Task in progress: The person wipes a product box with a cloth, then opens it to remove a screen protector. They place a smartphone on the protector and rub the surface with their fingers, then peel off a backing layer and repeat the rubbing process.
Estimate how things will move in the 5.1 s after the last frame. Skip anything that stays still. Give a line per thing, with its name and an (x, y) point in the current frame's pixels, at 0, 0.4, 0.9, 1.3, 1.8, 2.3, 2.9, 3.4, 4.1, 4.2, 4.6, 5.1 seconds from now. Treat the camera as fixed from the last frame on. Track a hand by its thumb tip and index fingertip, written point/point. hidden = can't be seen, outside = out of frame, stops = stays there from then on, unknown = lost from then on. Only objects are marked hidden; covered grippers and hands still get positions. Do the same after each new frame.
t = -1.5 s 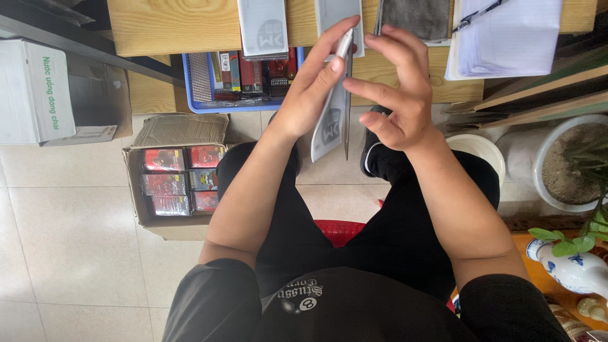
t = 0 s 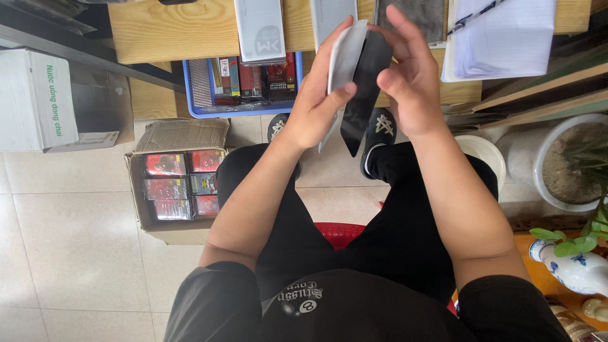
white paper sleeve with logo: (342, 81) (324, 74) (341, 84) (344, 93) (344, 93) (340, 94) (342, 91) (340, 79) (337, 75) (336, 73) (332, 56) (332, 55)
black screen protector with eagle print: (365, 93) (403, 80) (399, 104) (393, 98) (391, 94) (382, 97) (390, 95) (408, 69) (389, 82) (382, 79) (367, 81) (382, 84)
left hand: (355, 84)/(349, 23) (322, 73)/(342, 35) (339, 77)/(358, 78) (347, 77)/(354, 83) (356, 78)/(367, 45) (351, 88)/(362, 55) (347, 75)/(364, 52) (359, 75)/(344, 34) (353, 71)/(339, 27) (354, 75)/(341, 25) (348, 79)/(336, 23) (328, 58)/(332, 51)
right hand: (383, 77)/(390, 13) (450, 31)/(408, 7) (447, 72)/(393, 31) (439, 55)/(388, 26) (443, 44)/(395, 17) (422, 70)/(384, 27) (443, 48)/(394, 16) (459, 31)/(403, 24) (438, 36)/(410, 14) (407, 58)/(416, 12) (344, 123)/(410, 62) (370, 123)/(459, 58)

